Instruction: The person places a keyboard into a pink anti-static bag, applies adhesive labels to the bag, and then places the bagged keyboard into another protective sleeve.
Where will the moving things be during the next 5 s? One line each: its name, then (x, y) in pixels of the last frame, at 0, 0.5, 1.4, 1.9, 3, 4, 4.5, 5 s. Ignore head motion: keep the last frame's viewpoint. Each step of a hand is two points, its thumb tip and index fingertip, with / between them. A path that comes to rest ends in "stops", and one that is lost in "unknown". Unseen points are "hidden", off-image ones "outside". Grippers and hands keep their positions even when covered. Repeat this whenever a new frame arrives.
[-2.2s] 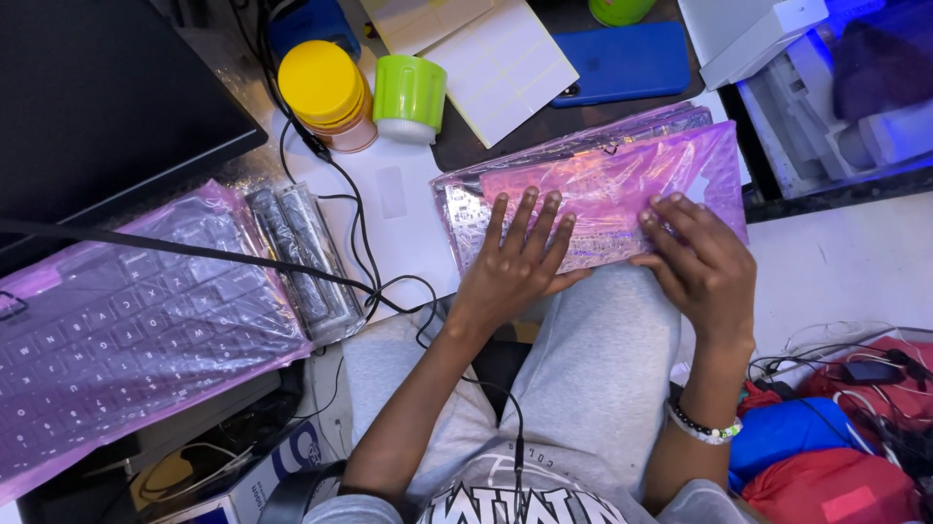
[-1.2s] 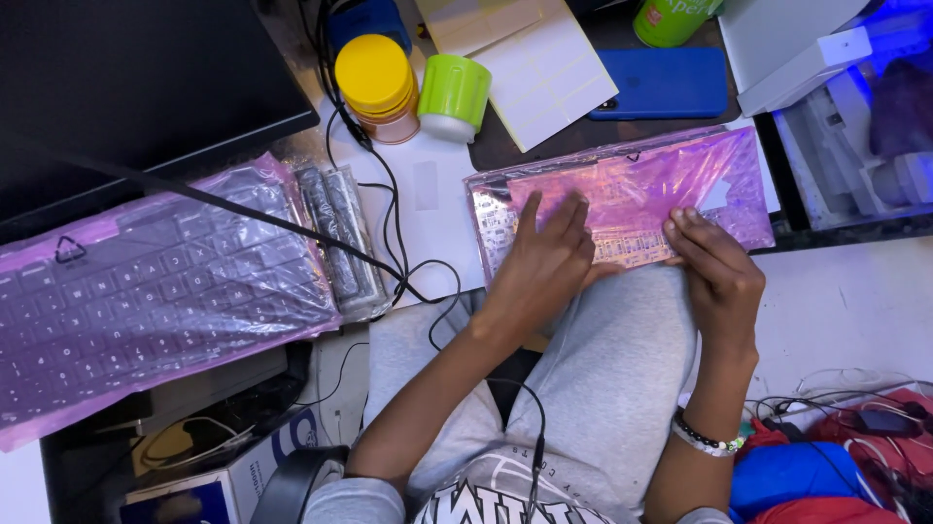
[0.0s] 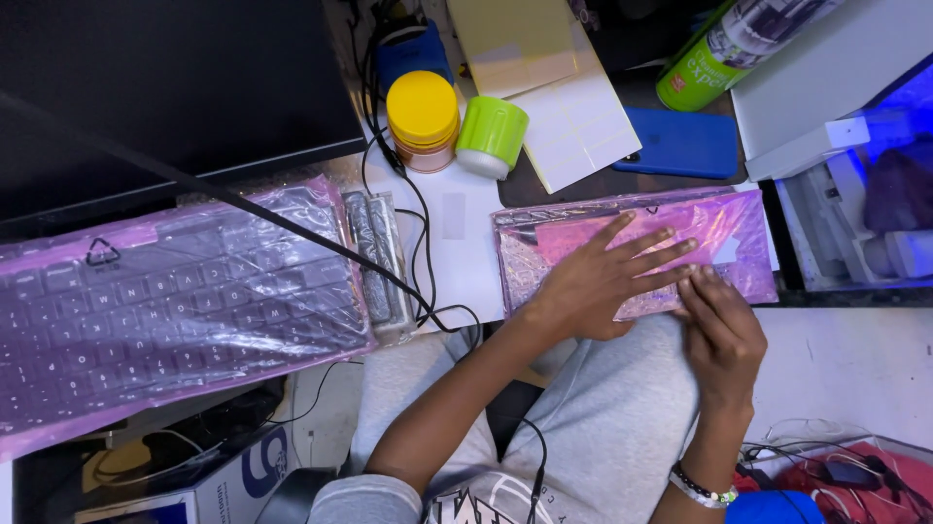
yellow-backed label sheet: (513, 44) (513, 44) outside outside outside outside outside outside
left hand: (634, 325)/(689, 269) (639, 324)/(672, 276) (633, 310)/(623, 305) (637, 309)/(633, 293) (638, 311)/(631, 298) (638, 315)/(634, 297) (638, 316)/(634, 291) (636, 313)/(628, 305)
right hand: (671, 296)/(682, 280) (551, 33)/(567, 26) (497, 71)/(489, 36) (503, 59)/(477, 29) (548, 31)/(547, 14) outside outside outside

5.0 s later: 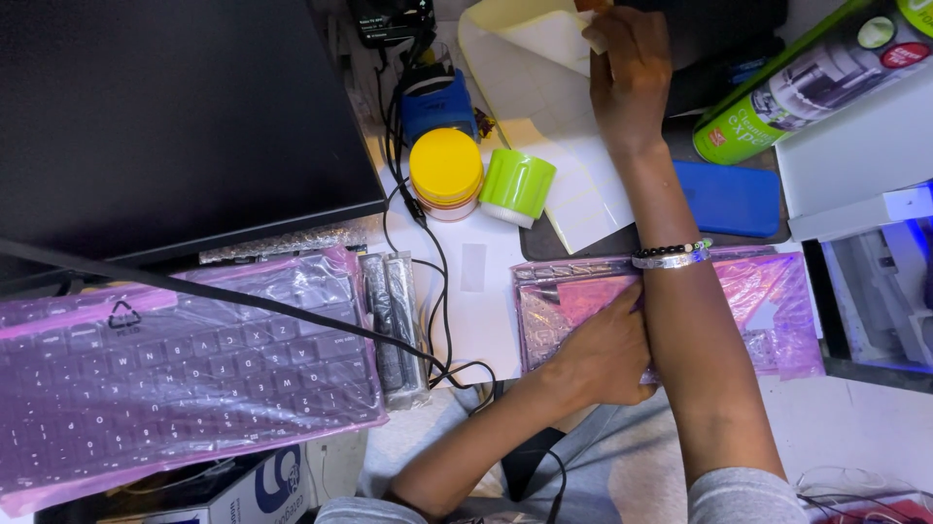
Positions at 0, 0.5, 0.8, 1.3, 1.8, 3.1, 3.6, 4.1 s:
yellow-backed label sheet: (528, 32) (523, 31) (521, 29) (516, 45) (521, 82) stops
small white adhesive label: hidden hidden hidden (548, 62) (544, 75) (861, 299) (778, 338) (782, 340)
left hand: (656, 378)/(648, 367) (655, 381)/(651, 364) (657, 378)/(650, 364) (658, 379)/(649, 366) (659, 381)/(654, 354) (664, 390)/(720, 343) (677, 402)/(717, 356) (673, 355)/(700, 342)
right hand: (608, 37)/(591, 32) (583, 44)/(571, 40) (585, 43)/(570, 48) (561, 74)/(559, 61) (551, 71)/(550, 61) (895, 310)/(906, 333) (795, 357)/(793, 346) (797, 360)/(791, 349)

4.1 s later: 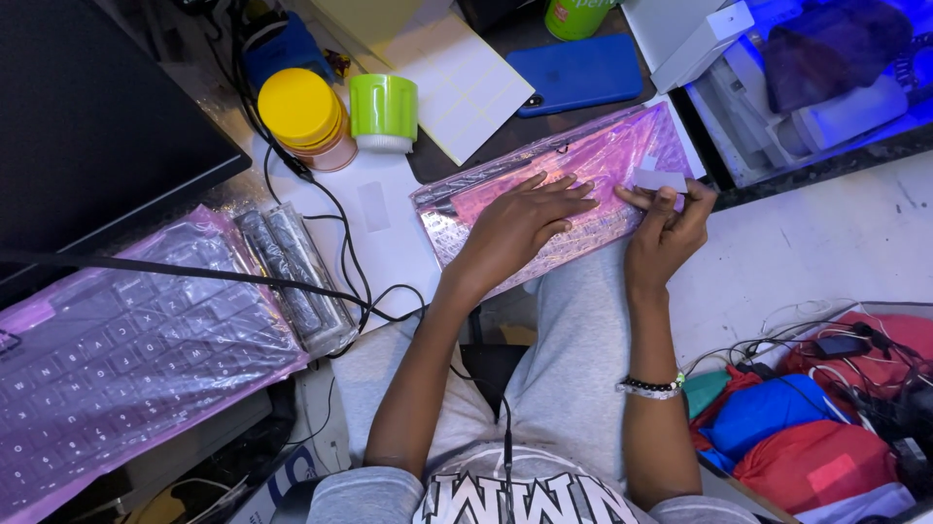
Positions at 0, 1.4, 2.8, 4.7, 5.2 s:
small white adhesive label: (660, 180) (619, 206) stops
left hand: (574, 227)/(594, 208) (575, 231)/(587, 227) (589, 260)/(602, 223) (584, 266)/(599, 220) (587, 262)/(601, 215)
right hand: (674, 192)/(672, 187) (617, 212)/(612, 213) (615, 218)/(625, 204) outside (582, 470)/(571, 457)

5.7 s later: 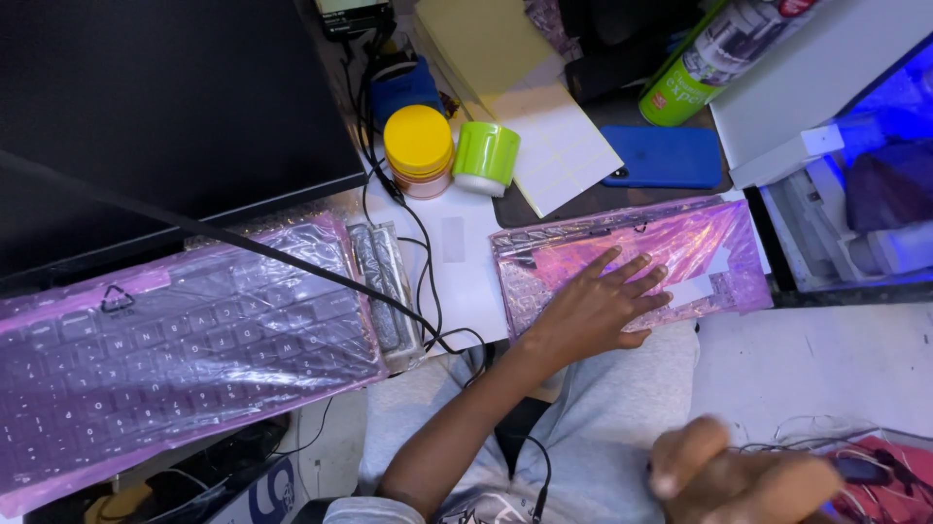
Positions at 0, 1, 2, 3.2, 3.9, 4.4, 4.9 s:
yellow-backed label sheet: (481, 47) (485, 30) (505, 25) (538, 45) (481, 50) (493, 48) (548, 42)
left hand: (646, 337)/(669, 292) (647, 331)/(637, 310) stops

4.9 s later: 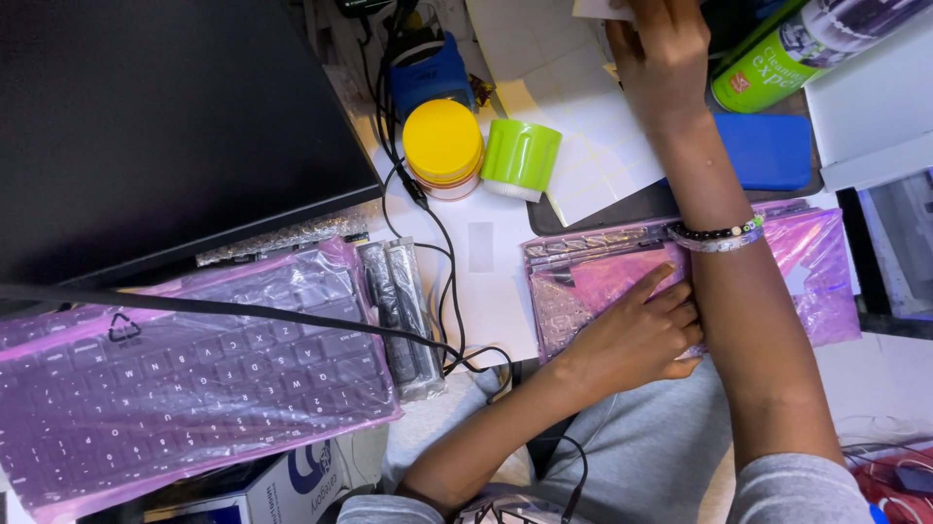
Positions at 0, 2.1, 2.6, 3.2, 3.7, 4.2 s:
yellow-backed label sheet: (598, 7) hidden hidden (529, 80) stops
small white adhesive label: hidden hidden hidden hidden (767, 242) (746, 247)
left hand: (696, 360)/(690, 331) (697, 360)/(695, 329) (696, 359)/(690, 331) (700, 362)/(711, 326) (686, 363)/(708, 324) (628, 384)/(628, 297)

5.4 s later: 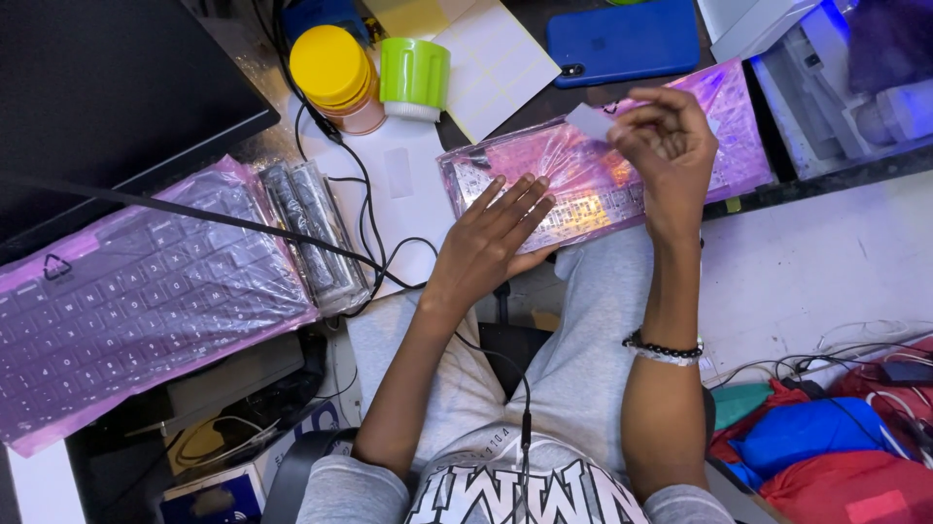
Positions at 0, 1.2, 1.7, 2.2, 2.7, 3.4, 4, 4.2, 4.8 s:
small white adhesive label: (590, 122) (571, 202) (561, 206) stops
left hand: (558, 245)/(553, 198) (559, 241)/(539, 205) (559, 240)/(539, 217) (559, 241)/(532, 220) (559, 242)/(537, 213) (562, 241)/(550, 203) (552, 250)/(543, 212) (553, 249)/(544, 213) (546, 246)/(537, 220)
right hand: (610, 132)/(637, 95) (592, 190)/(602, 147) (574, 197)/(586, 151) (573, 201)/(594, 158) (560, 197)/(592, 154) (557, 198)/(569, 161) (569, 192)/(569, 166) (572, 193)/(570, 163) (570, 205)/(569, 167)

